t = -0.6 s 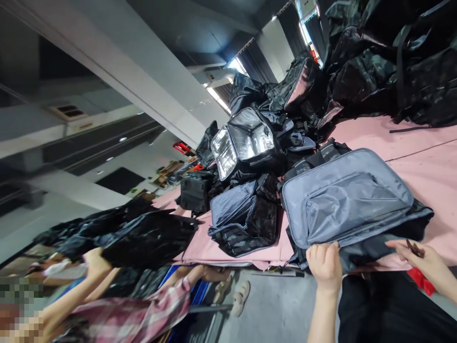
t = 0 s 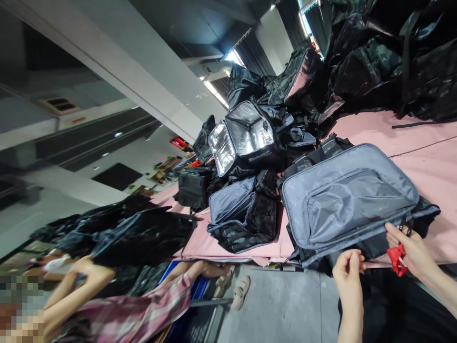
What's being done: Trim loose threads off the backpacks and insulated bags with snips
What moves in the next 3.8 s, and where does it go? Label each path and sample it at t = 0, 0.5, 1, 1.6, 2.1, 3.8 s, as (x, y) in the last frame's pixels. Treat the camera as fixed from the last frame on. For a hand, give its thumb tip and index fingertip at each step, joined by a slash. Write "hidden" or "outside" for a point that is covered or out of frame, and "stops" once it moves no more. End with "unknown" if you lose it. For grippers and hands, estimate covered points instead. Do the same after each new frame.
red-handled thread snips: (398, 252) (405, 258) (406, 254) (406, 250) (415, 266) (420, 276)
left hand: (357, 250)/(362, 252) (366, 233)/(372, 242) (365, 234)/(372, 236) (364, 230)/(371, 235) (342, 239)/(342, 233) (339, 256)/(343, 256)

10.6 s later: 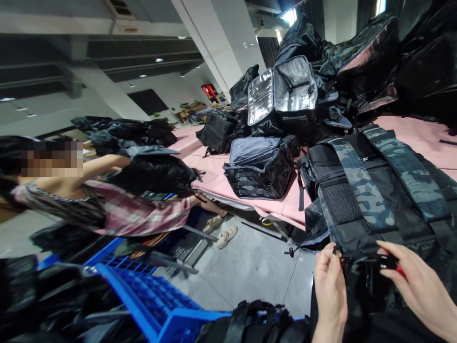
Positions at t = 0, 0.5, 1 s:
black camouflage backpack: (378, 195) (381, 209) (369, 213)
red-handled thread snips: (396, 267) (352, 261) outside
right hand: (386, 269)/(378, 249) (362, 252)/(347, 250) outside

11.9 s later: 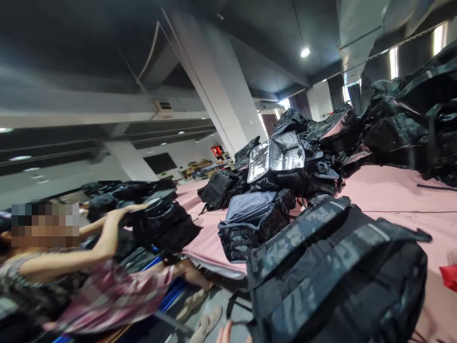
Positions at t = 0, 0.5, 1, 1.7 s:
black camouflage backpack: hidden (344, 280) (370, 255) (372, 264)

